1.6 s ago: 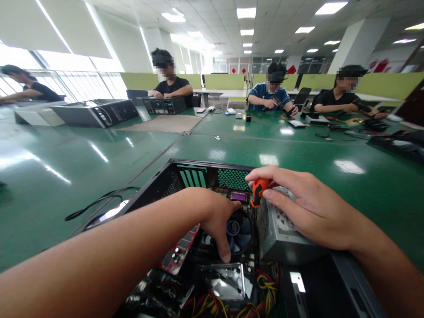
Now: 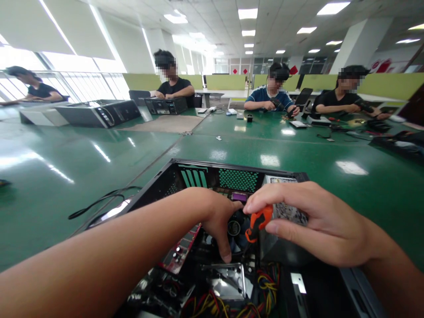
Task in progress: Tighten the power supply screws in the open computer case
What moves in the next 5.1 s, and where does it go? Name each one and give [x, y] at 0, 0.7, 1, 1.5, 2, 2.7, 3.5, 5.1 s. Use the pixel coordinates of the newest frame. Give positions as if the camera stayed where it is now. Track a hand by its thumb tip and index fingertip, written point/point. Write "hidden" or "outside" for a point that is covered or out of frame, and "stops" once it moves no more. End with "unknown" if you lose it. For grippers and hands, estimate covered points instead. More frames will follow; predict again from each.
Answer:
orange and black screwdriver: [258, 223] [262, 231] [256, 224] [266, 200] [262, 192] [264, 192] [266, 191] [251, 222]
right hand: [273, 227]/[249, 215] [267, 252]/[251, 229] [268, 234]/[248, 215] [273, 203]/[264, 182] [268, 196]/[258, 182] [268, 199]/[259, 185] [266, 193]/[260, 184] [265, 221]/[241, 210]

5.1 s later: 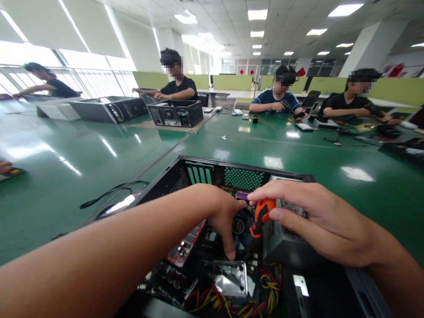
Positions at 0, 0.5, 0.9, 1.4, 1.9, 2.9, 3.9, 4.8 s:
orange and black screwdriver: [261, 216] [269, 228] [261, 218] [269, 185] [268, 186] [274, 184] [258, 206] [265, 189]
right hand: [275, 217]/[251, 204] [274, 245]/[259, 221] [275, 222]/[251, 203] [276, 187]/[264, 172] [274, 187]/[262, 172] [273, 186]/[273, 177] [272, 216]/[251, 200] [265, 197]/[263, 185]

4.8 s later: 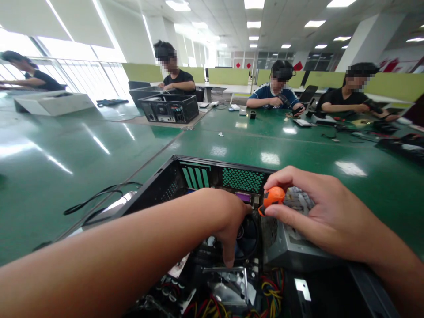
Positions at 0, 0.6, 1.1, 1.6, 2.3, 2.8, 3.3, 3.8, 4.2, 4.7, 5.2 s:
orange and black screwdriver: [272, 200] [272, 229] [270, 232] [268, 232] [282, 187] [271, 195] [260, 196] [265, 205] [265, 194] [260, 242] [255, 245]
left hand: [227, 267]/[256, 211] [227, 266]/[254, 219] [226, 265]/[254, 216] [242, 287]/[257, 233] [219, 264]/[249, 215] [207, 287]/[248, 214] [208, 275]/[246, 208] [201, 272]/[246, 213] [195, 264]/[244, 212] [199, 264]/[242, 218] [199, 262]/[242, 219]
right hand: [272, 209]/[269, 194] [287, 235]/[269, 219] [279, 241]/[266, 224] [284, 243]/[265, 222] [294, 188]/[286, 167] [282, 199]/[271, 174] [269, 202]/[259, 184] [262, 214]/[264, 201] [280, 198]/[266, 174] [283, 246]/[262, 231] [280, 249]/[256, 238]

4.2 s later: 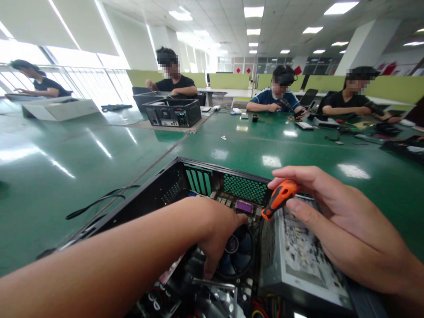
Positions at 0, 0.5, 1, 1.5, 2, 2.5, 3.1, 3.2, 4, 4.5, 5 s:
orange and black screwdriver: [278, 199] [277, 250] [272, 254] [280, 263] [282, 224] [277, 213] [279, 216] [279, 216] [278, 214] [275, 226] [275, 251]
left hand: [205, 273]/[252, 217] [209, 273]/[250, 224] [208, 271]/[250, 224] [208, 277]/[253, 223] [208, 273]/[253, 218] [208, 275]/[254, 218] [208, 278]/[254, 217] [208, 278]/[254, 217] [219, 269]/[256, 212] [214, 266]/[253, 217] [217, 278]/[254, 215]
right hand: [294, 202]/[279, 177] [302, 255]/[281, 238] [298, 258]/[275, 246] [298, 291]/[279, 259] [302, 225]/[281, 207] [293, 223]/[269, 202] [285, 229]/[273, 212] [285, 228]/[273, 212] [297, 223]/[276, 205] [296, 233]/[273, 213] [302, 253]/[277, 241]

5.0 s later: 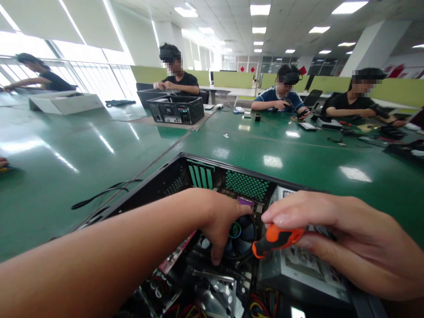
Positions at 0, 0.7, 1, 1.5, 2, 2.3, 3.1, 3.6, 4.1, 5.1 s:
orange and black screwdriver: [275, 240] [272, 239] [272, 239] [273, 235] [281, 245] [269, 243] [282, 195] [275, 200] [275, 198] [275, 204]
left hand: [216, 268]/[254, 210] [219, 271]/[253, 209] [217, 269]/[253, 210] [216, 270]/[254, 209] [219, 275]/[253, 213] [215, 261]/[254, 215] [213, 259]/[255, 208] [214, 259]/[255, 208] [214, 260]/[256, 208] [219, 262]/[252, 212]
right hand: [302, 243]/[278, 229] [299, 243]/[272, 230] [300, 243]/[274, 228] [299, 240]/[274, 225] [294, 263]/[282, 238] [299, 246]/[268, 234] [298, 204]/[277, 177] [288, 209]/[267, 185] [288, 206]/[270, 179] [286, 213]/[275, 196]

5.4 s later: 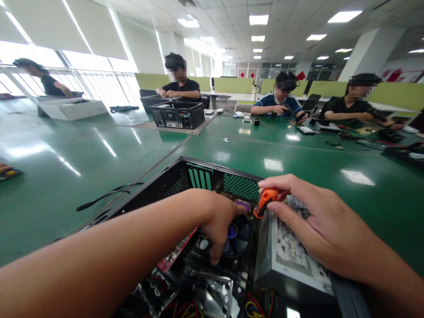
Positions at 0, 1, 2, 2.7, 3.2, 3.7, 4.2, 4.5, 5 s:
orange and black screwdriver: [265, 201] [265, 230] [263, 239] [262, 239] [267, 241] [272, 208] [269, 197] [268, 198] [270, 203]
left hand: [216, 262]/[250, 213] [214, 260]/[246, 223] [214, 259]/[250, 217] [213, 262]/[248, 217] [213, 260]/[246, 215] [214, 260]/[249, 208] [212, 261]/[248, 208] stops
right hand: [275, 208]/[263, 193] [287, 235]/[262, 216] [283, 247]/[256, 227] [284, 249]/[262, 231] [284, 259]/[268, 237] [289, 213]/[271, 189] [280, 203]/[264, 182] [279, 204]/[263, 184] [272, 210]/[271, 194]

